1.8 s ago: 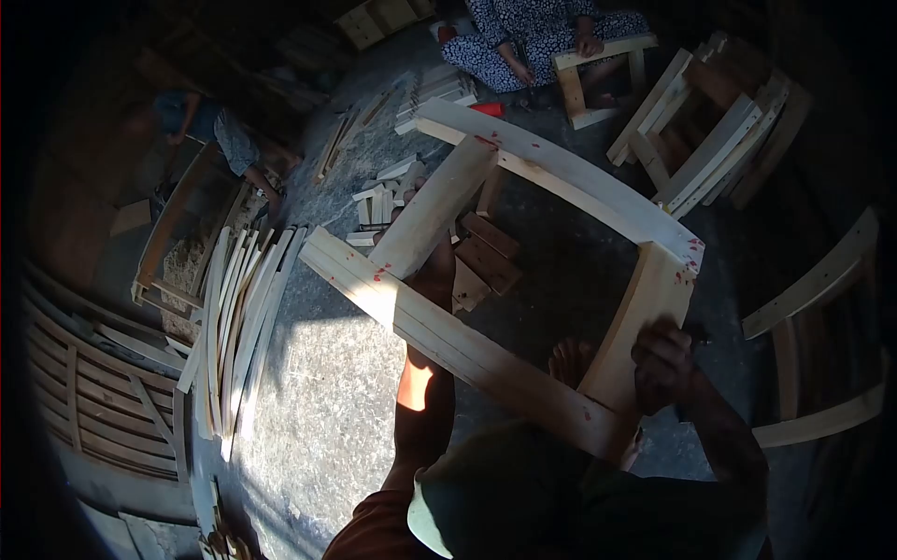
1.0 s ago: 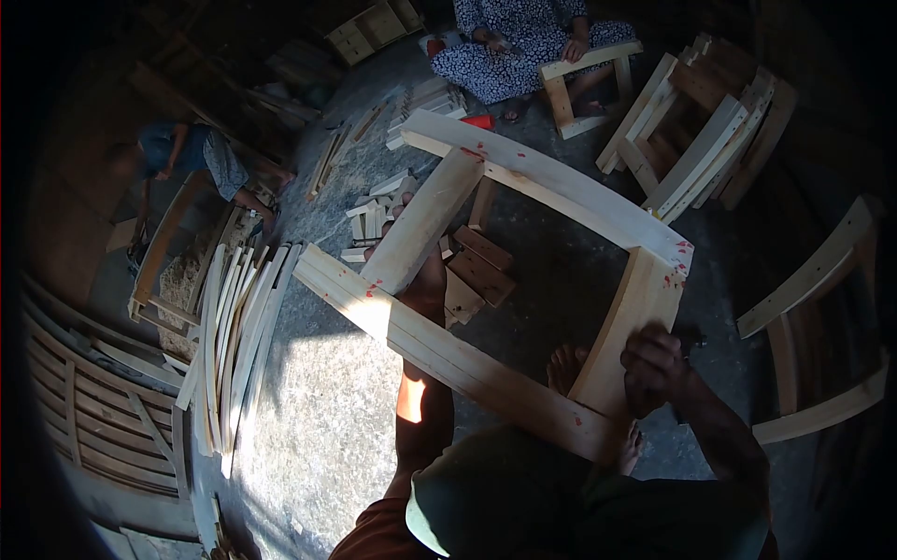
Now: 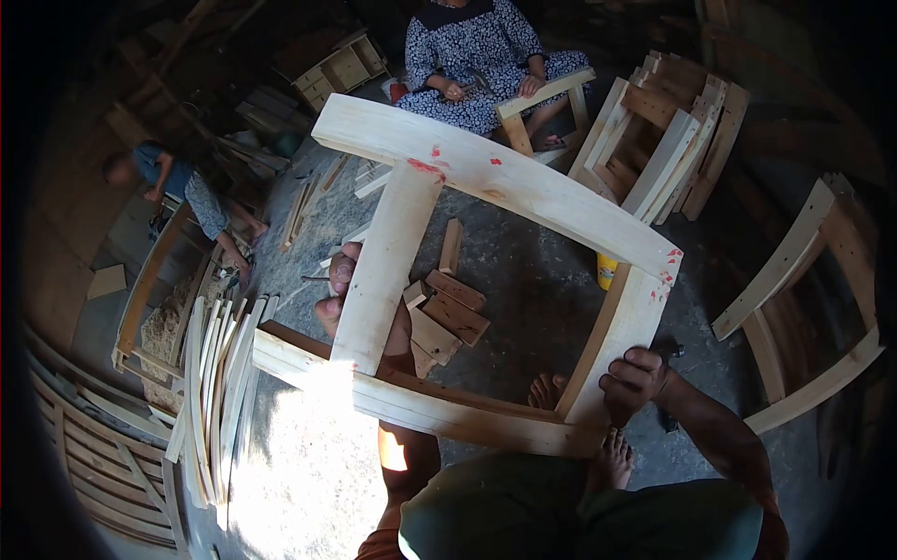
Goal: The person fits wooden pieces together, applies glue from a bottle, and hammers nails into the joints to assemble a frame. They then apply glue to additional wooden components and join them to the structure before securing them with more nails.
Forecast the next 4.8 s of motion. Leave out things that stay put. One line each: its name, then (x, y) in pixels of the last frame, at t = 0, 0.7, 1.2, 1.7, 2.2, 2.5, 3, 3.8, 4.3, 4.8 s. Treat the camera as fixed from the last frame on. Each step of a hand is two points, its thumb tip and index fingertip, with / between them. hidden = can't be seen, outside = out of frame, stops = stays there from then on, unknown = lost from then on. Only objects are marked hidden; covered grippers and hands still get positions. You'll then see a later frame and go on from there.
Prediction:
wooden frame with red marks: (474, 287) (457, 309) (452, 322) (483, 353) (492, 364) (515, 352) (516, 346) (517, 338) stops
long metal nail: (320, 279) (353, 278) (309, 284) (318, 321) (332, 340) hidden hidden (304, 397) (446, 383) (598, 349)
left hand: (335, 304)/(340, 291) (327, 276)/(338, 230) (329, 273)/(351, 248) (335, 316)/(348, 312) (346, 333)/(354, 326) (422, 364)/(418, 348) (418, 385)/(429, 374) (319, 392)/(334, 366) (488, 364)/(504, 323) (592, 374)/(605, 369)
right hand: (604, 395)/(601, 385) (620, 376)/(608, 372) (627, 365)/(609, 363) (611, 375)/(609, 382) (603, 375)/(599, 371) (610, 352)/(609, 320) (606, 332)/(604, 305) (646, 281)/(648, 264) (506, 314)/(512, 317) (658, 302)/(640, 317)

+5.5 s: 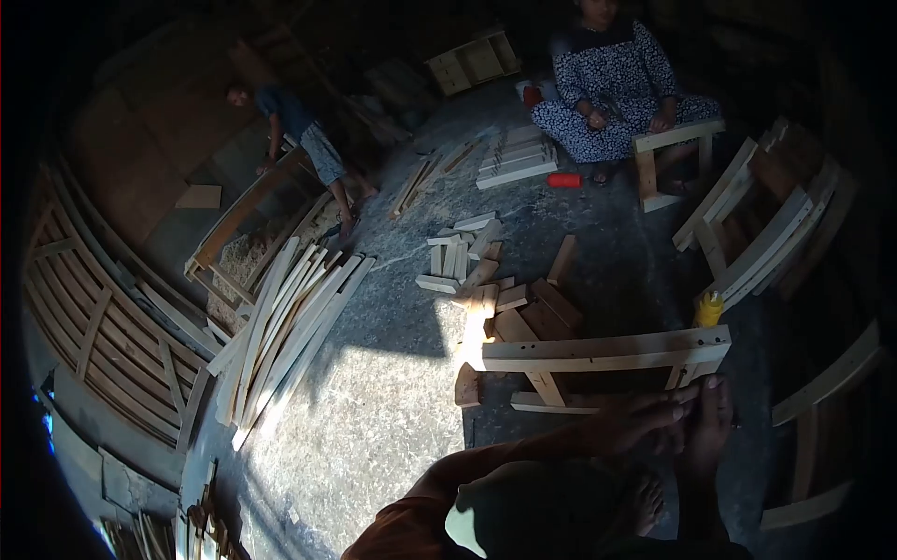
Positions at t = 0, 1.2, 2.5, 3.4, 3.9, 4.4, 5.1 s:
claw hammer with black handle: hidden (728, 433) (793, 421) (687, 407) (697, 462) (704, 461) (707, 461)
long metal nail: hidden (599, 335) (578, 333) (653, 322) (690, 316) (688, 328) (708, 332)
left hand: (671, 411)/(690, 399) (614, 348)/(633, 341) (577, 349)/(583, 327) (591, 347)/(609, 315) (681, 323)/(679, 309) (674, 334)/(682, 321) (692, 335)/(698, 326)
right hand: (712, 377)/(696, 388) (735, 458)/(739, 462) (743, 412)/(753, 398) (668, 431)/(680, 403) (688, 473)/(700, 459) (697, 469)/(701, 461) (695, 462)/(714, 441)

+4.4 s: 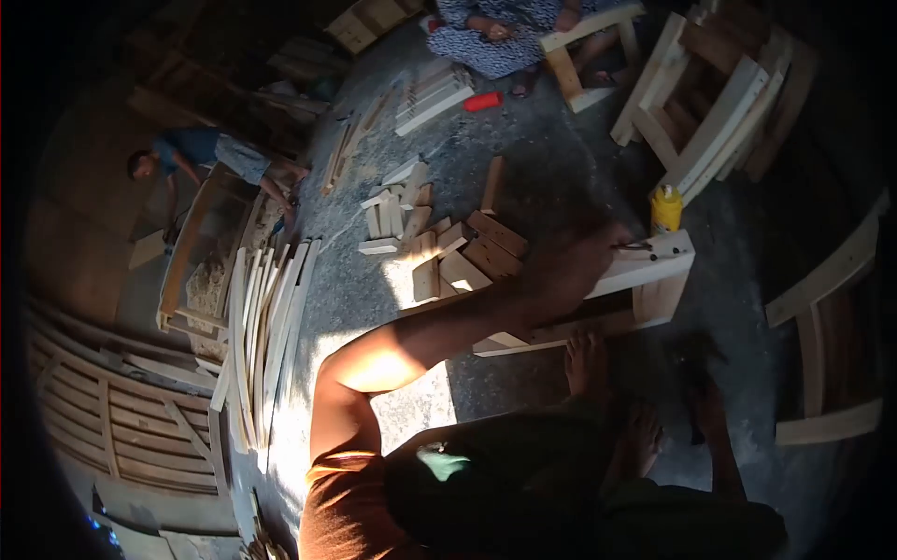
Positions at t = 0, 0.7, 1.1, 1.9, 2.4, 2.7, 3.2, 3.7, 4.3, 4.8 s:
claw hammer with black handle: (697, 381) (699, 382) (698, 381) (732, 267) (732, 259) (724, 259) (788, 243) (727, 242) (756, 219) (726, 252)
long metal nail: (631, 246) (660, 246) (660, 249) (654, 249) (656, 248) (654, 248) (656, 248) (653, 245) (653, 239) (635, 248)
left hand: (612, 257)/(621, 238) (639, 253)/(644, 240) (638, 253)/(642, 242) (634, 253)/(637, 243) (636, 248)/(636, 212) (638, 250)/(633, 196) (638, 250)/(632, 189) (638, 249)/(630, 183) (633, 239)/(616, 169) (611, 250)/(599, 176)
right hand: (691, 391)/(695, 379) (687, 383)/(704, 356) (687, 385)/(699, 363) (721, 300)/(735, 286) (722, 295)/(738, 274) (719, 293)/(733, 274) (761, 256)/(779, 201) (719, 290)/(727, 290) (735, 258)/(755, 262) (709, 283)/(725, 287)

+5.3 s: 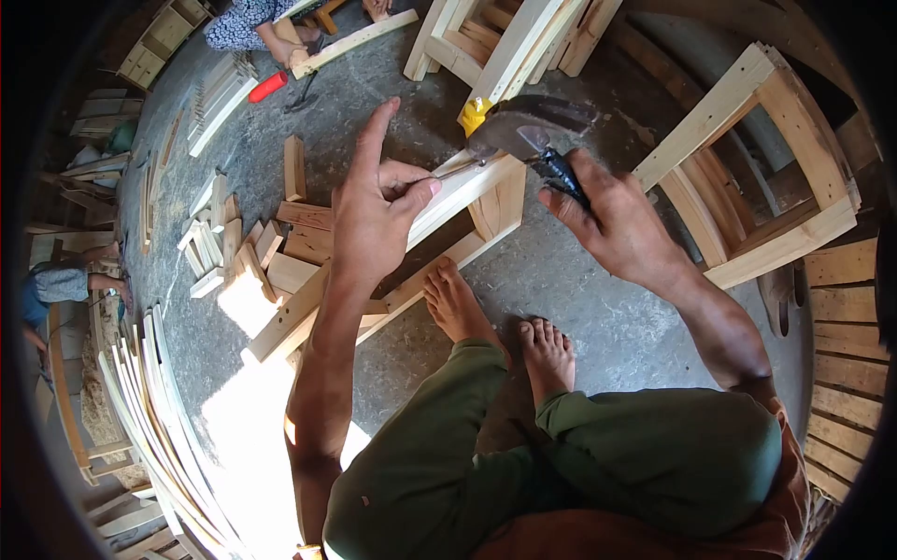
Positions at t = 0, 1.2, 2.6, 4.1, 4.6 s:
wooden frame with red marks: (416, 245) (416, 245) (416, 245) (431, 224) (431, 229)
claw hammer with black handle: (547, 154) (706, 105) (560, 74) (606, 103) (604, 106)
long metal nail: (455, 168) (452, 166) (445, 166) (291, 264) (303, 271)
left hand: (432, 185)/(386, 107) (428, 183)/(375, 103) (420, 174)/(372, 102) (272, 282)/(275, 267) (286, 293)/(285, 276)
right hand: (547, 194)/(567, 185) (656, 42)/(641, 43) (555, 135)/(575, 128) (583, 111)/(577, 106) (584, 113)/(579, 108)

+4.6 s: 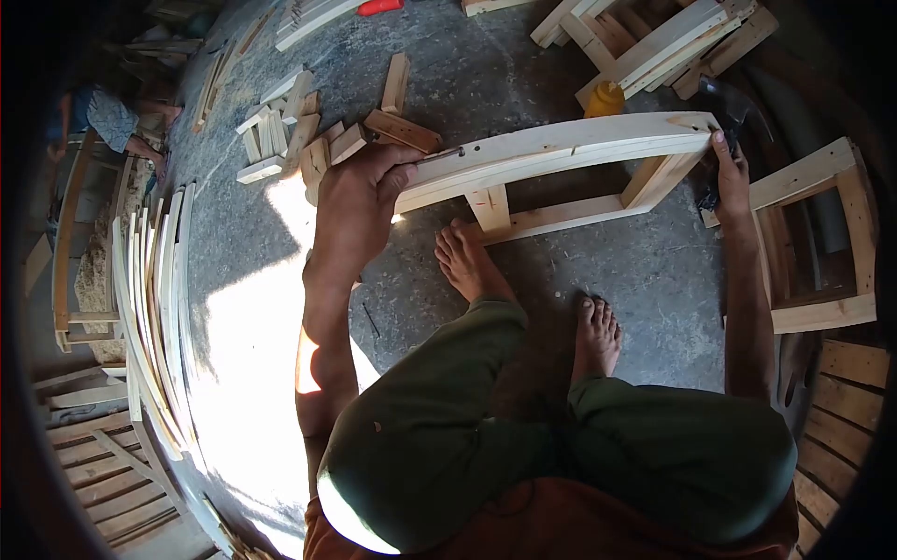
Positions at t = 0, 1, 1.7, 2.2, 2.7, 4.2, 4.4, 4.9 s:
claw hammer with black handle: (729, 133) (765, 169) (547, 133) (641, 52) (661, 15) (586, 109) stops
long metal nail: (439, 155) (455, 156) (454, 162) (455, 165) (454, 163) (421, 127) (428, 160) (436, 161)
left hand: (410, 171)/(413, 155) (428, 169)/(431, 155) (426, 174)/(428, 162) (427, 178)/(431, 167) (427, 173)/(429, 160) (390, 141)/(385, 131) (399, 171)/(398, 158) (407, 169)/(406, 160)
right hand: (716, 131)/(705, 126) (748, 139)/(739, 137) (541, 175)/(570, 156) (577, 83)/(605, 86) (605, 43)/(643, 65) (571, 138)/(591, 141) stops

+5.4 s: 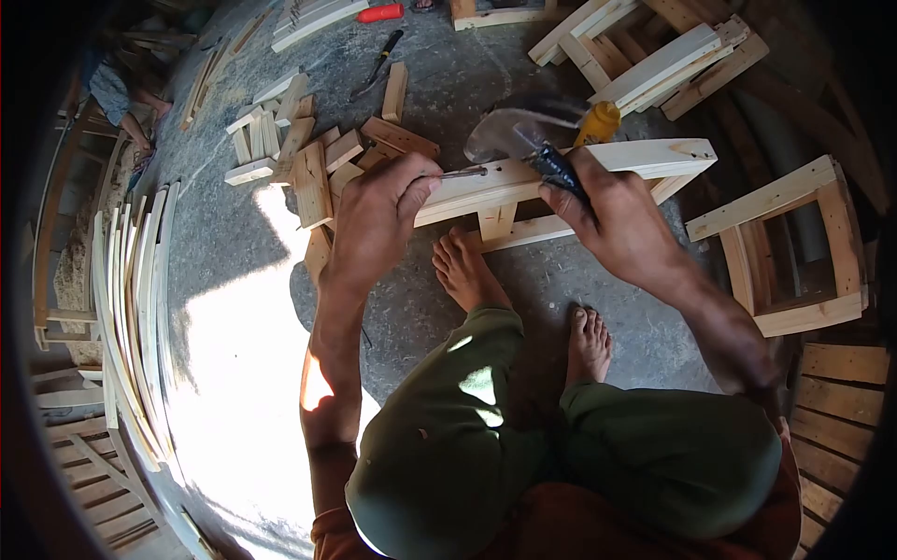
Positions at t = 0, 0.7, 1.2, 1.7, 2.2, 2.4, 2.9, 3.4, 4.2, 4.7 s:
wooden frame with red marks: (549, 193) (549, 193) (549, 193) (549, 193) (549, 193) (549, 193) (554, 176) (520, 259) (514, 200) (521, 195)
claw hammer with black handle: (544, 154) (692, 73) (601, 116) (670, 260) (650, 319) stops
long metal nail: (462, 172) (459, 173) (460, 174) (469, 169) (263, 223) (373, 243) hidden hidden (591, 133) (623, 139)
left hand: (433, 181)/(431, 174) (431, 178)/(433, 171) (432, 180)/(431, 169) (439, 170)/(437, 156) (463, 253)/(457, 241) (376, 257)/(398, 262) (441, 187)/(435, 182) (381, 267)/(388, 270) (573, 150)/(571, 135) (607, 150)/(606, 135)
right hand: (555, 189)/(578, 178) (637, 99)/(634, 92) (569, 163)/(581, 148) (658, 275)/(666, 283) (665, 272)/(678, 262) (636, 222)/(656, 184) (648, 228)/(663, 200) (707, 278)/(669, 228) (626, 187)/(610, 176) (622, 186)/(608, 175)

